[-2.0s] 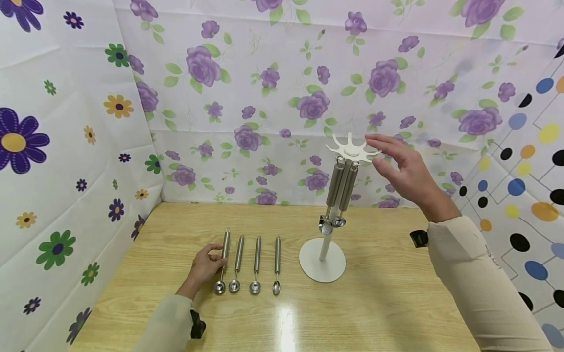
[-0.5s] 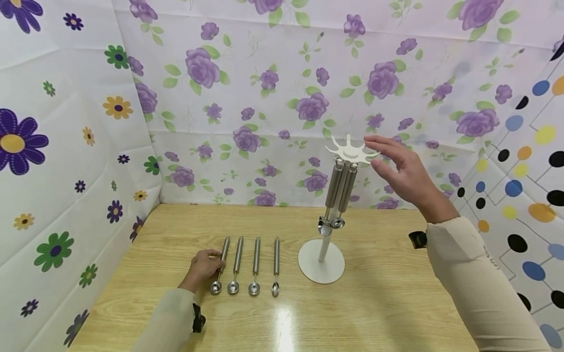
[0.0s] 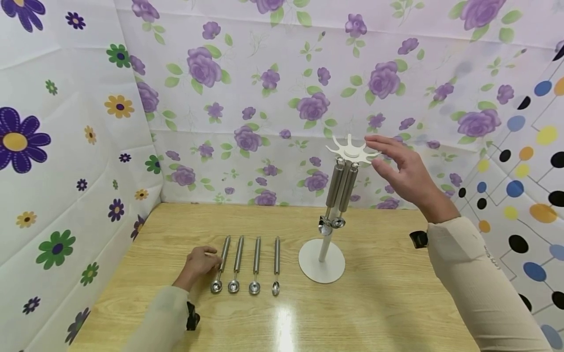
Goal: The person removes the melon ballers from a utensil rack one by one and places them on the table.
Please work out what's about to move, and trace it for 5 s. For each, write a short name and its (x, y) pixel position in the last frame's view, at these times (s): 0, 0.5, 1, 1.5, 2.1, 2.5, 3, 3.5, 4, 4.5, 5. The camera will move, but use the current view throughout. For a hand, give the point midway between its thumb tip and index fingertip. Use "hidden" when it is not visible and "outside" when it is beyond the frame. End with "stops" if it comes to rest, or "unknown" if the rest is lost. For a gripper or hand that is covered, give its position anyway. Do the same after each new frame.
large steel scoop: (332, 197) (332, 197) (332, 197) (332, 197) (332, 197) (330, 197) (324, 196) (302, 207) (274, 223) (255, 236) (241, 248)
left hand: (218, 253) (235, 230) (257, 222) (303, 206) (329, 195) (329, 197) (322, 196) (301, 205) (274, 220) (257, 230) (242, 238)
right hand: (362, 152) (362, 153) (363, 153) (363, 153) (364, 155) (364, 155) (363, 155) (364, 156) (366, 160) (372, 164) (360, 149)

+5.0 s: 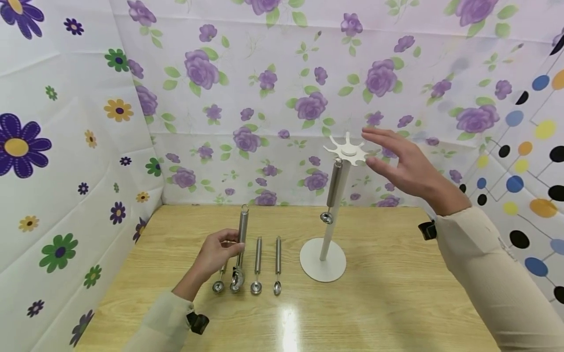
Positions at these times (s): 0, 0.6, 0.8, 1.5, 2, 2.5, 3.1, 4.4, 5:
large steel scoop: (241, 248) (223, 252) (219, 255) (209, 263) (206, 266) (207, 267) (207, 267) hidden (213, 252)
left hand: (242, 238) (225, 243) (221, 244) (211, 252) (209, 254) (210, 257) (210, 258) (259, 220) (279, 212)
right hand: (357, 148) (348, 140) (347, 142) (345, 147) unknown

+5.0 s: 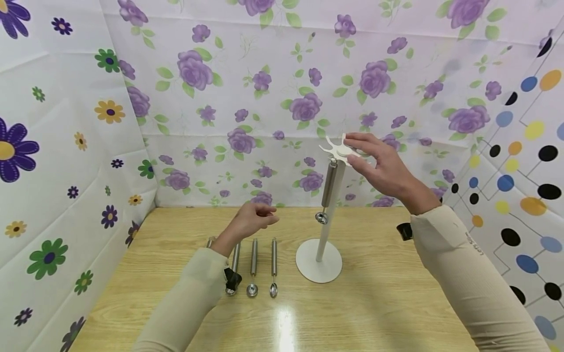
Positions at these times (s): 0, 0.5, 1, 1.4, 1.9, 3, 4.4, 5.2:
small steel melon baller: (327, 193) (327, 193) (327, 193) (327, 192) (324, 189) (289, 204) (252, 237) (230, 246)
left hand: (275, 214) (297, 203) (317, 202) (325, 199) (322, 198) (288, 211) (252, 236) (230, 243)

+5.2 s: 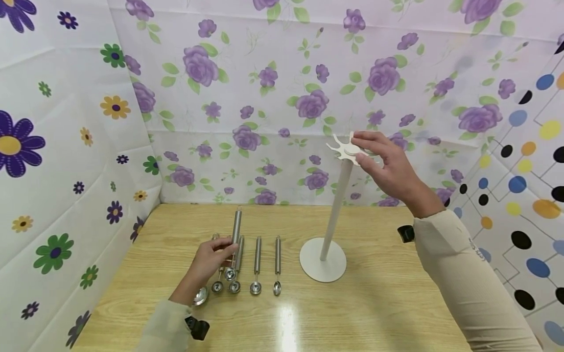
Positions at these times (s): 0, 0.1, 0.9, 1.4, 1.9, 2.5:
small steel melon baller: (234, 243) (231, 244) (204, 253) (191, 261) stops
left hand: (234, 241) (232, 241) (205, 250) (192, 256) (190, 259) (190, 261)

